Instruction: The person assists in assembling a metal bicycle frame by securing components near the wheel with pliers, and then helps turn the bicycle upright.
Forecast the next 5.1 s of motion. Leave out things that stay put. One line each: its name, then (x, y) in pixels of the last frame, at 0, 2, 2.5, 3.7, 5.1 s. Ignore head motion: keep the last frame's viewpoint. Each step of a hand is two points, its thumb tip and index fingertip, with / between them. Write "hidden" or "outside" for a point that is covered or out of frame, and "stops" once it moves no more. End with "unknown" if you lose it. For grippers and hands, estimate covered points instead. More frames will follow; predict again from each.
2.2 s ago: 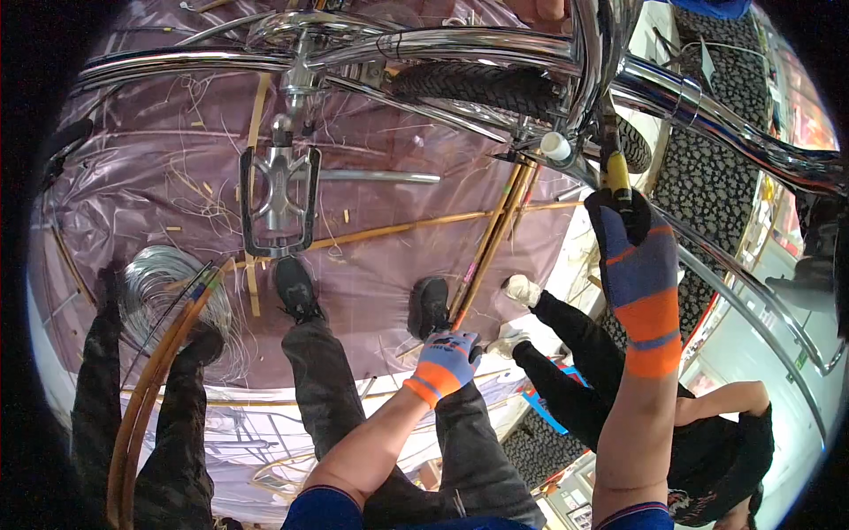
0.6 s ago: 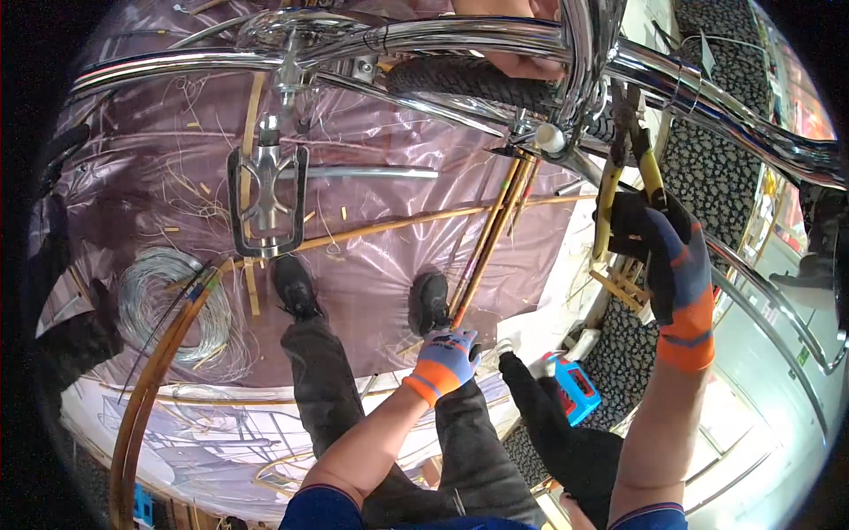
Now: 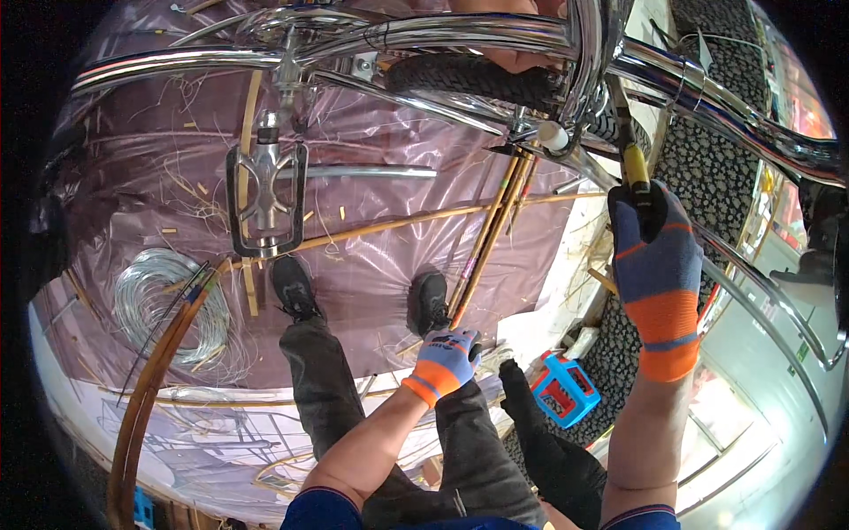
yellow-handled pliers: (633, 156) (620, 160) (616, 159) (615, 152) (482, 357)
left hand: (480, 354)/(473, 334) (479, 355)/(473, 334) (481, 356)/(474, 338) (481, 355)/(474, 338) (469, 341)/(460, 326)
right hand: (621, 199)/(633, 190) (606, 205)/(594, 195) (621, 192)/(597, 196) (598, 196)/(614, 184) (483, 385)/(490, 363)

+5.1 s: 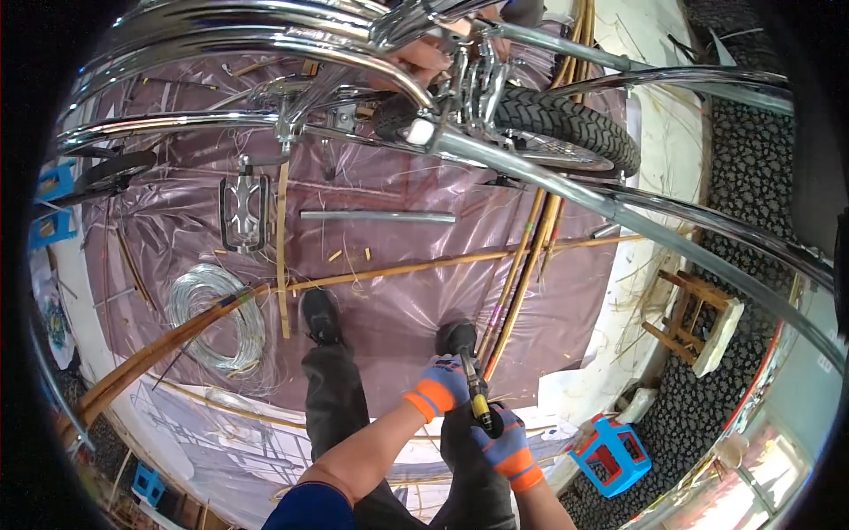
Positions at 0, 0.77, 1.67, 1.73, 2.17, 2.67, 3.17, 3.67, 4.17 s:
yellow-handled pliers: (478, 400) (434, 352) (415, 391) (415, 384) (490, 329) (462, 349) (540, 248) (542, 136) (535, 137)
left hand: (475, 385)/(469, 369) (446, 339)/(448, 330) (427, 429)/(420, 419) (426, 451)/(421, 438) (380, 364)/(378, 356) (366, 324)/(379, 307) (421, 340)/(424, 329) (466, 357)/(457, 339) (470, 363)/(464, 344)
right hand: (474, 429)/(487, 408) (428, 395)/(442, 359) (415, 431)/(435, 392) (412, 431)/(427, 396) (457, 384)/(467, 351) (447, 396)/(458, 361) (526, 313)/(524, 279) (531, 197)/(549, 184) (521, 191)/(538, 183)

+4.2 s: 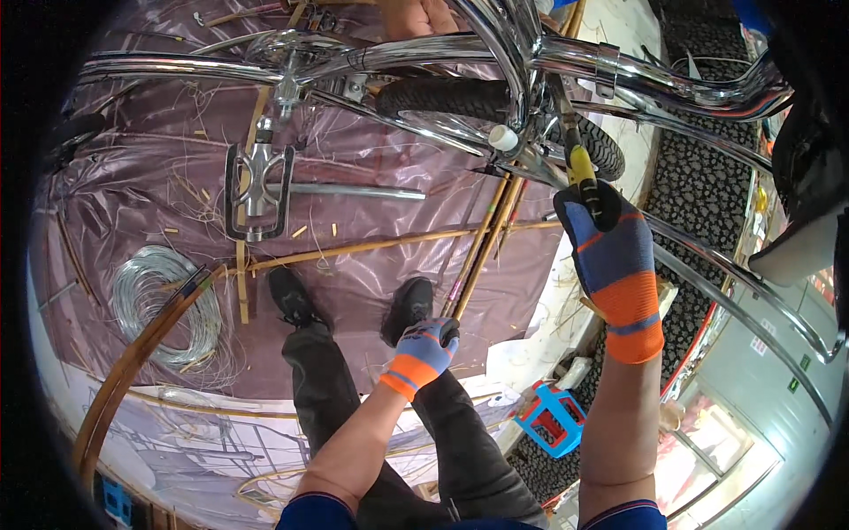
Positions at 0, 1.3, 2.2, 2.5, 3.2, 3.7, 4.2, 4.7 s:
yellow-handled pliers: (577, 156) (582, 154) (583, 156) (582, 150) (586, 156) (607, 135) (590, 146) (592, 145)
right hand: (563, 201)/(568, 193) (576, 193)/(564, 191) (582, 203)/(575, 203) (578, 201)/(593, 192) (602, 191)/(587, 185) (607, 192)/(619, 183) (583, 196)/(589, 194) (595, 195)/(603, 189)

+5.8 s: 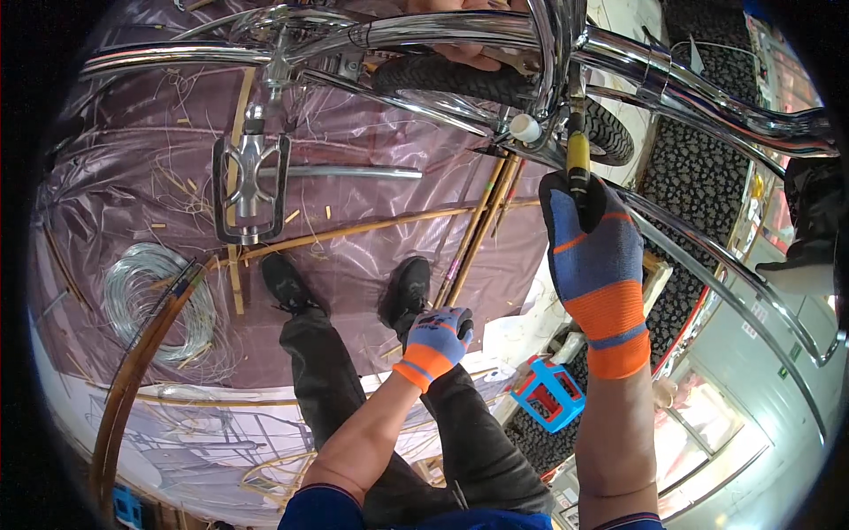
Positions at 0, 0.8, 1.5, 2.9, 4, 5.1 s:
yellow-handled pliers: (578, 146) (586, 151) (590, 149) (462, 387) (445, 375) (444, 378)
left hand: (468, 330)/(460, 311) (469, 328)/(463, 311) (469, 330)/(462, 309) (391, 416)/(373, 397) (356, 414)/(336, 400) (400, 272)/(392, 254)
right hand: (551, 190)/(555, 190) (614, 182)/(562, 188) (598, 188)/(576, 186) (461, 412)/(473, 389) (438, 400)/(452, 380) (440, 403)/(454, 384)

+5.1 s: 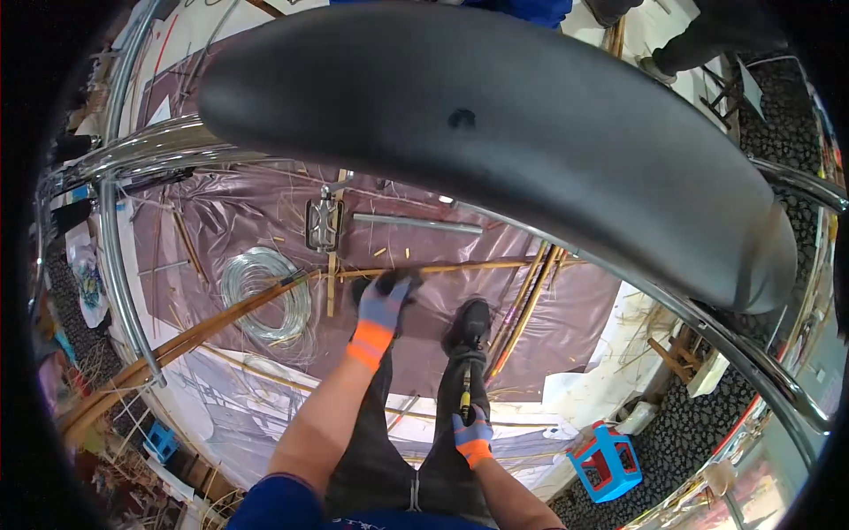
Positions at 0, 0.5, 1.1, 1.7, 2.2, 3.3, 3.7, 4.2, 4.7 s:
yellow-handled pliers: (466, 397) (469, 399) (462, 400) (467, 391) hidden hidden hidden hidden (412, 253)
left hand: (410, 288)/(412, 278) (481, 194)/(480, 194) (479, 197)/(479, 196) (457, 199)/(450, 183) (461, 206)/(448, 177) (439, 154)/(450, 139) (443, 157)/(450, 147) (449, 152)/(459, 139) (446, 158)/(461, 146)
right hand: (454, 416)/(474, 406) (459, 420)/(477, 409) (451, 421)/(470, 410) (452, 411)/(474, 397) (445, 272)/(448, 267) (492, 209)/(509, 181) (476, 194)/(500, 140) (491, 188)/(496, 159) (498, 166)/(493, 160)

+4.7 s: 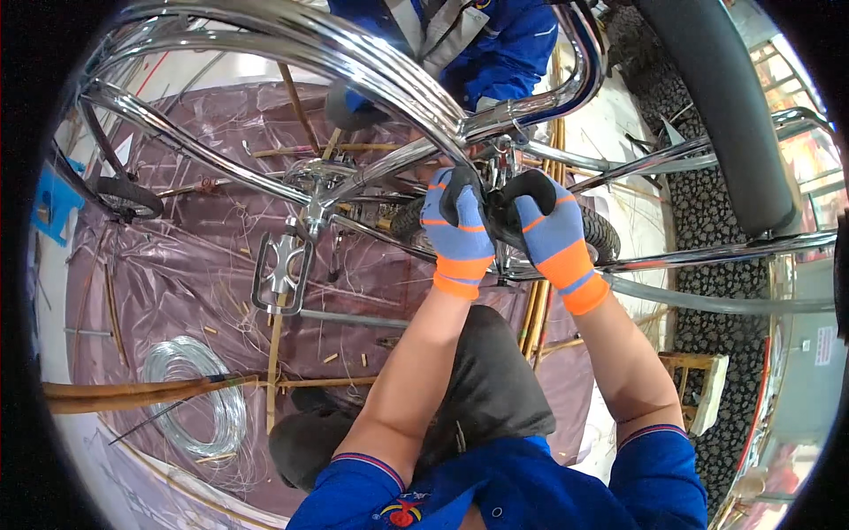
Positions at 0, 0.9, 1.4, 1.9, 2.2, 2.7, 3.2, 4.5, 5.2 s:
left hand: (463, 182)/(474, 175) (470, 180)/(478, 181) (468, 184)/(478, 177) (471, 183)/(471, 171) (438, 192)/(458, 184) (442, 205)/(461, 189) (451, 189)/(463, 169) (433, 238)/(446, 216) (399, 306)/(408, 285)
right hand: (517, 197)/(510, 191) (525, 201)/(515, 188) (525, 199)/(518, 184) (505, 221)/(506, 179) (478, 248)/(500, 180) (478, 239)/(498, 183) (478, 233)/(500, 183) (589, 196)/(567, 178) (565, 193)/(555, 175)

